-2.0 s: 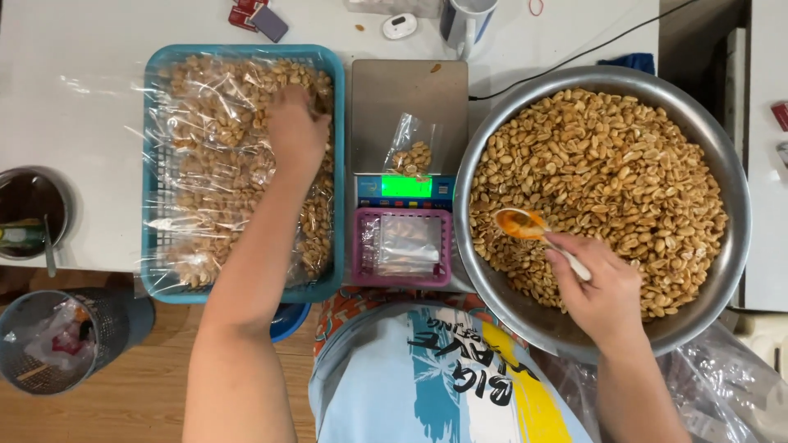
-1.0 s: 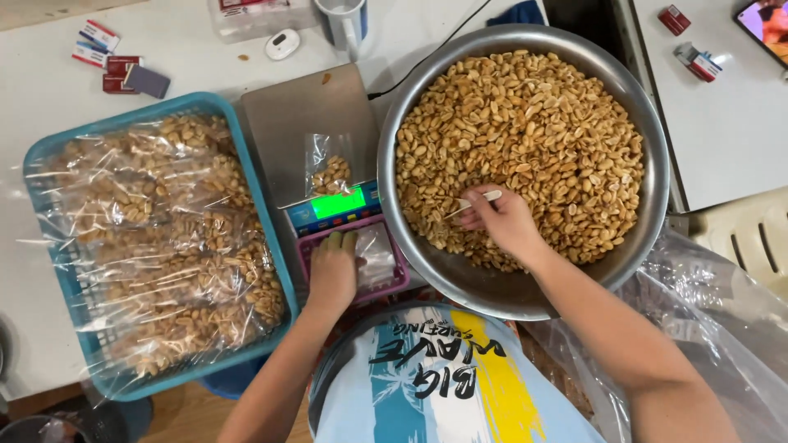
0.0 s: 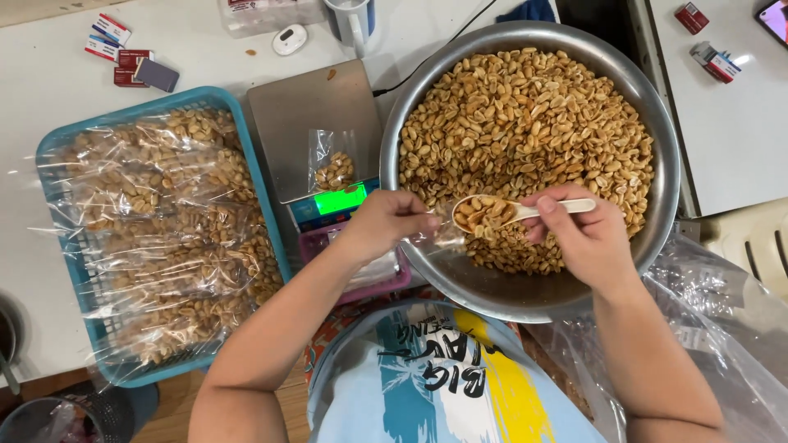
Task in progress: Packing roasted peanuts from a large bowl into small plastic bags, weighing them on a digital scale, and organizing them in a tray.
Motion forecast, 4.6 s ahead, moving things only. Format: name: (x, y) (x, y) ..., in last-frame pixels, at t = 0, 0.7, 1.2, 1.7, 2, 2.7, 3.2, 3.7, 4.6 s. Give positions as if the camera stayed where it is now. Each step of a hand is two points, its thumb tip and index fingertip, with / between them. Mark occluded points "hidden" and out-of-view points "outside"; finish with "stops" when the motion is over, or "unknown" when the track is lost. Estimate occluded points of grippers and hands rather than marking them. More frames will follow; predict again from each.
white plastic spoon with orange stain: (520, 212) (563, 182) (463, 221) (524, 202) (524, 206) (455, 227) (487, 213) (519, 199) (486, 202)
small clear bag of peanuts: (334, 164) (334, 164) (284, 116) (403, 193) (463, 218) (312, 135) (324, 143) (334, 150) (334, 150)
small clear bag of peanuts: (441, 234) (365, 179) (327, 168) (327, 168) (327, 168) (327, 168) (327, 152) (456, 217) (87, 194)
left hand: (437, 224)/(432, 222) (368, 162)/(351, 145) (268, 120)/(241, 101) (418, 221)/(390, 154) (460, 252)/(458, 186) (329, 147)/(307, 132) (297, 138)/(297, 131) (464, 248)/(454, 184) (116, 185)/(98, 187)
right hand: (539, 201)/(525, 203) (577, 204)/(569, 200) (466, 221)/(461, 218) (543, 206)/(532, 196) (539, 232)/(529, 226) (458, 230)/(460, 227) (505, 211)/(493, 207) (537, 223)/(526, 216) (503, 221)/(495, 212)

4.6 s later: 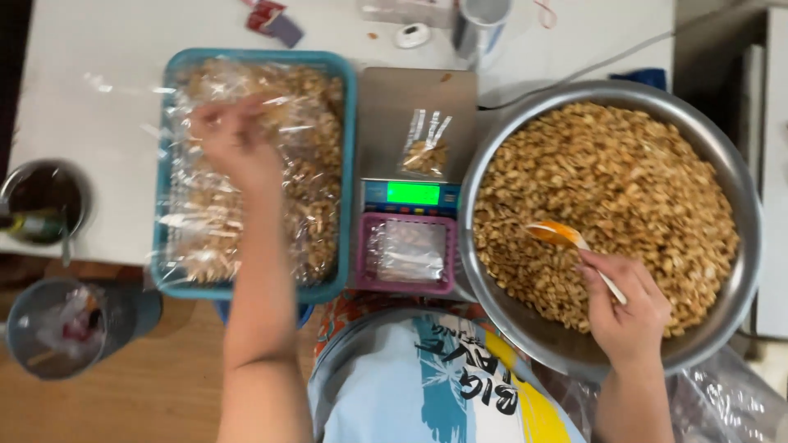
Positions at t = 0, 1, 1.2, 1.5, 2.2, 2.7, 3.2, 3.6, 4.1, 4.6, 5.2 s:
white plastic spoon with orange stain: (579, 244) (549, 273) (546, 237) (558, 244) (613, 251) (622, 259) (609, 268) (678, 261) (538, 264) (528, 251) (537, 254)
small clear bag of peanuts: (425, 149) (425, 149) (425, 149) (425, 149) (425, 149) (425, 149) (425, 149) (425, 149) (409, 104) (437, 138) (421, 155)
small clear bag of peanuts: (222, 113) (205, 155) stops
small clear bag of peanuts: hidden hidden hidden (425, 239) (544, 245) (536, 238) (573, 253) (581, 250) (436, 158) stops
left hand: (249, 114)/(237, 110) (418, 259)/(423, 232) (424, 249)/(424, 241) (412, 229)/(415, 232) (520, 236)/(517, 227) (516, 232)/(511, 227) (547, 269)/(550, 246) (571, 251)/(576, 246) (418, 112)/(413, 105) (418, 134)/(416, 123) (436, 181)/(418, 134)
right hand: (590, 267)/(586, 256) (547, 261)/(554, 271) (546, 229)/(540, 233) (578, 241)/(563, 239) (648, 248)/(627, 245) (657, 257)/(637, 254) (621, 269)/(604, 273) (688, 296)/(679, 290) (539, 267)/(537, 261) (528, 251)/(528, 248) (548, 251)/(540, 251)

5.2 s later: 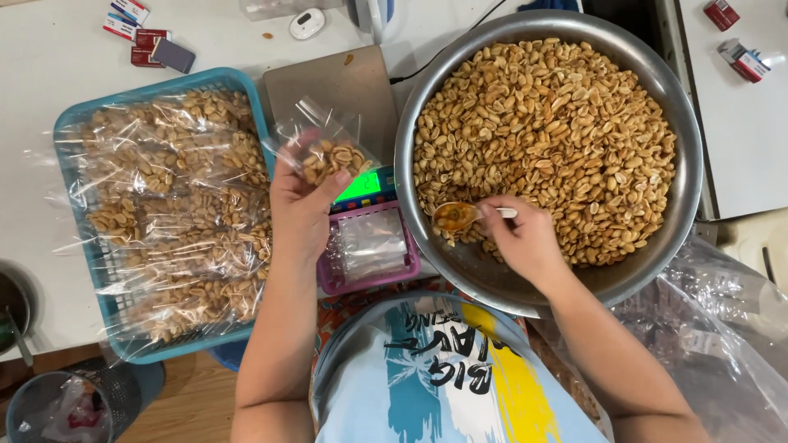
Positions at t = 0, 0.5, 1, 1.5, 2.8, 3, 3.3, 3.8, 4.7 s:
white plastic spoon with orange stain: (478, 214) (540, 201) (512, 203) (492, 218) (531, 244) (531, 235) (529, 233) (507, 223) (487, 244)
small clear bag of peanuts: (327, 153) (474, 216) (338, 137) hidden (353, 196) (353, 196) (353, 196) (354, 196) (268, 142)
small clear bag of peanuts: (336, 154) (336, 154) (336, 154) (395, 134) (479, 232) (469, 215) (338, 118) (342, 145) (342, 145)
left hand: (348, 175)/(313, 133) (472, 245)/(476, 190) (340, 125)/(337, 130) (371, 128)/(359, 115) (481, 208)/(483, 219) (473, 200)/(472, 203) (334, 100)/(332, 103) (345, 190)/(340, 179) (253, 118)/(269, 119)
right hand: (487, 209)/(479, 211) (554, 219)/(546, 211) (519, 219)/(514, 213) (494, 220)/(493, 217) (524, 235)/(514, 208) (529, 229)/(520, 200) (524, 225)/(518, 194) (501, 218)/(492, 191) (489, 264)/(482, 256)

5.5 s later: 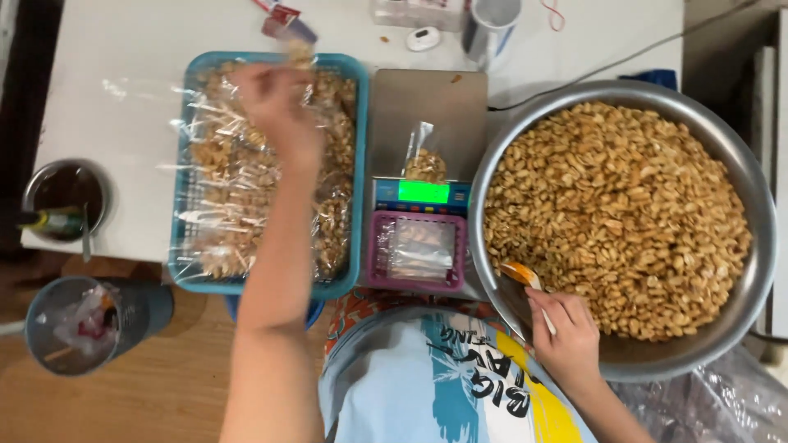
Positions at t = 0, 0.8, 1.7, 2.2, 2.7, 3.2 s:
white plastic spoon with orange stain: (536, 284) (527, 291) (542, 257) (542, 244) (585, 253) (611, 251)
small clear bag of peanuts: (297, 57) (240, 122) hidden hidden hidden hidden
small clear bag of peanuts: hidden hidden hidden (425, 237) (457, 240) (542, 249)
left hand: (300, 84)/(275, 71) (272, 122)/(265, 115) (430, 254)/(428, 231) (418, 254)/(424, 252) (460, 237)/(455, 234) (532, 256)/(532, 246)
right hand: (535, 302)/(530, 292) (528, 305)/(524, 295) (543, 249)/(546, 261) (558, 234)/(547, 233) (606, 249)/(593, 247) (631, 248)/(615, 246)

